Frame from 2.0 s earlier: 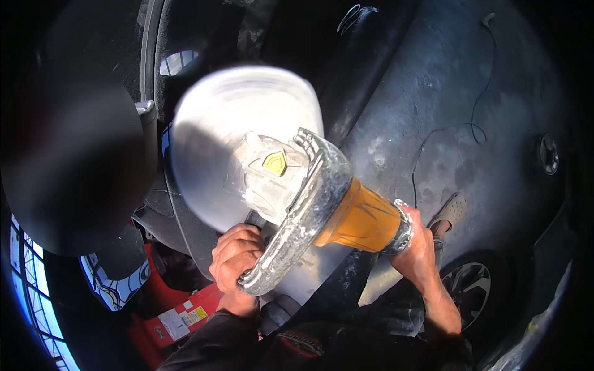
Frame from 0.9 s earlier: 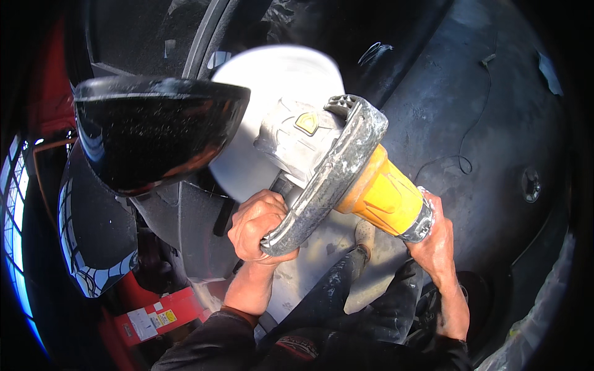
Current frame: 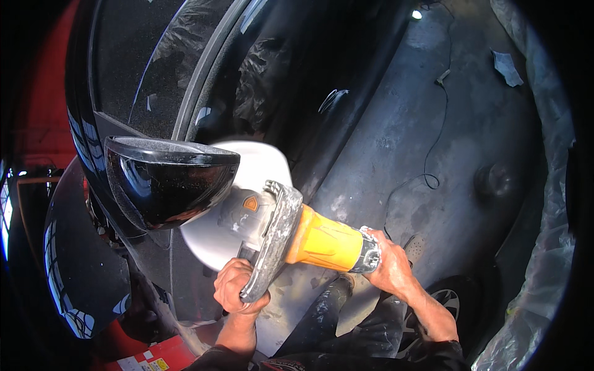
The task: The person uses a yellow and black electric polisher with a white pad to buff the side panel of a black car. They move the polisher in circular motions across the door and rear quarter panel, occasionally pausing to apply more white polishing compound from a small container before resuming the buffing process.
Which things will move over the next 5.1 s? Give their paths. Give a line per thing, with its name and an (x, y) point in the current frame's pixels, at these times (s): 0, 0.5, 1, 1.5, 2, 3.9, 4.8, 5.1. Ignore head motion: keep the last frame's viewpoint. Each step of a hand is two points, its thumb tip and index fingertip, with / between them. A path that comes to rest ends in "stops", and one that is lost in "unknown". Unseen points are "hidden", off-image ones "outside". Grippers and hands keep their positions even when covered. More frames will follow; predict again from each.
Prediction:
yellow and black electric polisher with white pad: (288, 227) (360, 84) (372, 33) (370, 52) outside (327, 224) (336, 207) (317, 246)
left hand: (258, 268)/(249, 278) (325, 89)/(309, 99) (339, 22)/(332, 28) (331, 39)/(328, 53) outside (331, 226)/(319, 236) (346, 207)/(336, 211) (322, 251)/(311, 258)
right hand: (360, 264)/(367, 231) (424, 173)/(427, 136) (439, 133)/(440, 100) (444, 145)/(439, 112) (453, 72)/(458, 53) (346, 276)/(354, 248) (352, 261)/(361, 238) (342, 295)/(350, 271)

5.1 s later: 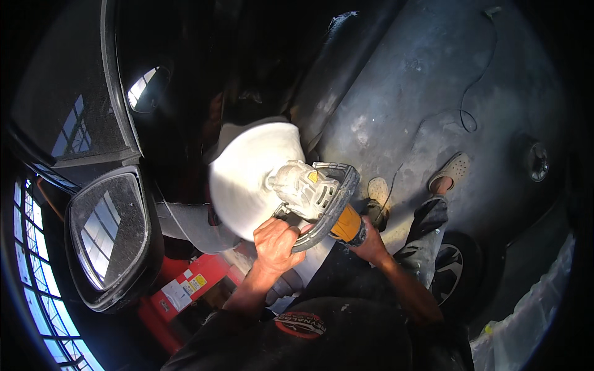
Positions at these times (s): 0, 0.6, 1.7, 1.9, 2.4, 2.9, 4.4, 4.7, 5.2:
yellow and black electric polisher with white pad: (316, 199) (400, 66) (406, 61) (413, 27) (378, 85) outside (387, 25) (328, 125) (379, 53)
left hand: (310, 224)/(296, 235) (420, 93)/(403, 100) (418, 57)/(404, 61) (429, 26)/(411, 31) (377, 86)/(370, 101) unknown
right hand: (344, 243)/(356, 218) (383, 183)/(398, 154) (397, 168)/(413, 138) (412, 147)/(429, 116) (406, 177)/(420, 143) (477, 92)/(488, 65) (440, 75)/(439, 34) (403, 100)/(385, 65) (424, 89)/(418, 48)

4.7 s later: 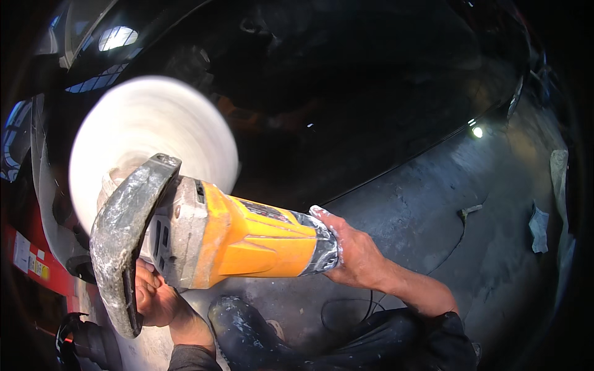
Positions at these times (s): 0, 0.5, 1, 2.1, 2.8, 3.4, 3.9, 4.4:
yellow and black electric polisher with white pad: (195, 230) (315, 178) (398, 112) (169, 107) (99, 123) (74, 249) (226, 231) (299, 175)
left hand: (121, 283)/(142, 295) (245, 245)/(214, 224) (350, 120)/(310, 120) (41, 83)/(45, 76) unknown
right hand: (315, 269)/(318, 214) (350, 266)/(372, 214) (388, 251)/(420, 204) (299, 282)/(327, 205) (298, 278)/(330, 185) (191, 289)/(164, 233) (296, 289)/(311, 240) (329, 270)/(356, 227)

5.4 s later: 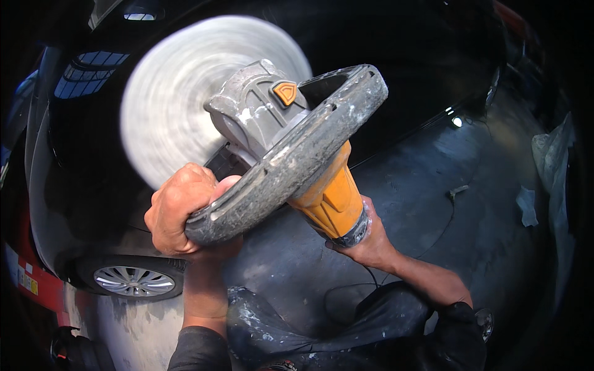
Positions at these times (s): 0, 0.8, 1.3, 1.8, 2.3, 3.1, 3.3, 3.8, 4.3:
yellow and black electric polisher with white pad: (292, 148) (293, 143) (187, 255) (284, 213) (349, 183) (315, 238) (346, 218) (386, 196) (300, 250)
left hand: (245, 204)/(209, 189) (243, 187)/(205, 184) (164, 297)/(161, 289) (272, 252)/(252, 264) (330, 231)/(328, 224) (311, 266)/(309, 263) (347, 236)/(344, 235) (392, 198)/(388, 196) (299, 274)/(296, 275)
right hand: (327, 246)/(344, 193) (328, 241)/(348, 189) (276, 270)/(264, 227) (331, 256)/(339, 216) (346, 252)/(363, 221) (331, 286)/(338, 258) (337, 280)/(350, 254) (354, 264)/(369, 244) (327, 297)/(330, 268)

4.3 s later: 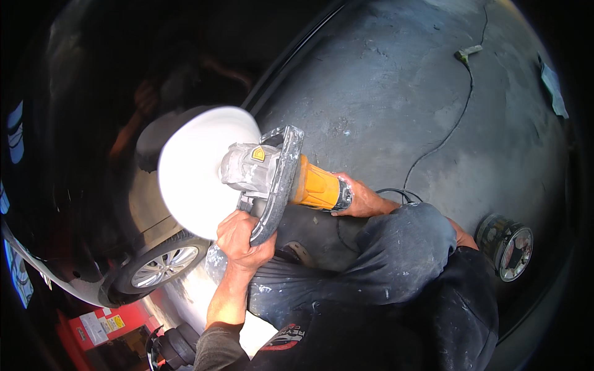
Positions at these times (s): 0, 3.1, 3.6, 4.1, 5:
yellow and black electric polisher with white pad: (274, 176) (393, 44) (356, 72) (274, 179) (330, 37)
left hand: (268, 219)/(259, 227) (398, 29)/(391, 28) (370, 79)/(348, 85) (270, 219)/(261, 234) (331, 64)/(294, 85)
right hand: (333, 215)/(329, 176) (376, 145)/(387, 114) (364, 171)/(377, 137) (336, 218)/(330, 183) (352, 151)/(370, 107)

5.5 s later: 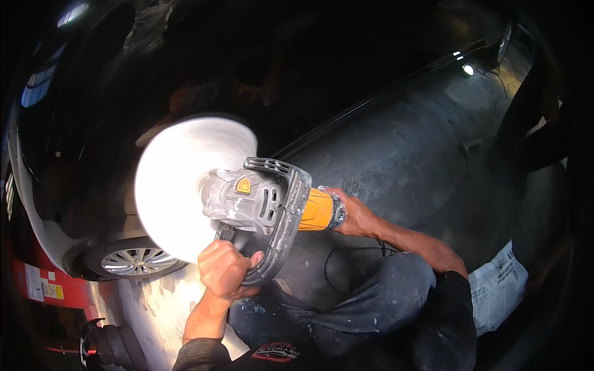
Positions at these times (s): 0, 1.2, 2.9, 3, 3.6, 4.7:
yellow and black electric polisher with white pad: (265, 202) (263, 168) (192, 140) (204, 130) (384, 35) (62, 231)
left hand: (265, 250)/(249, 264) (251, 223)/(233, 247) (136, 212)/(133, 228) (144, 195)/(137, 214) (388, 29)/(354, 28) (57, 274)/(56, 271)
right hand: (325, 227)/(323, 190) (330, 209)/(334, 165) (301, 205)/(307, 151) (306, 203)/(315, 148) (372, 173)/(395, 132) (161, 239)/(132, 188)

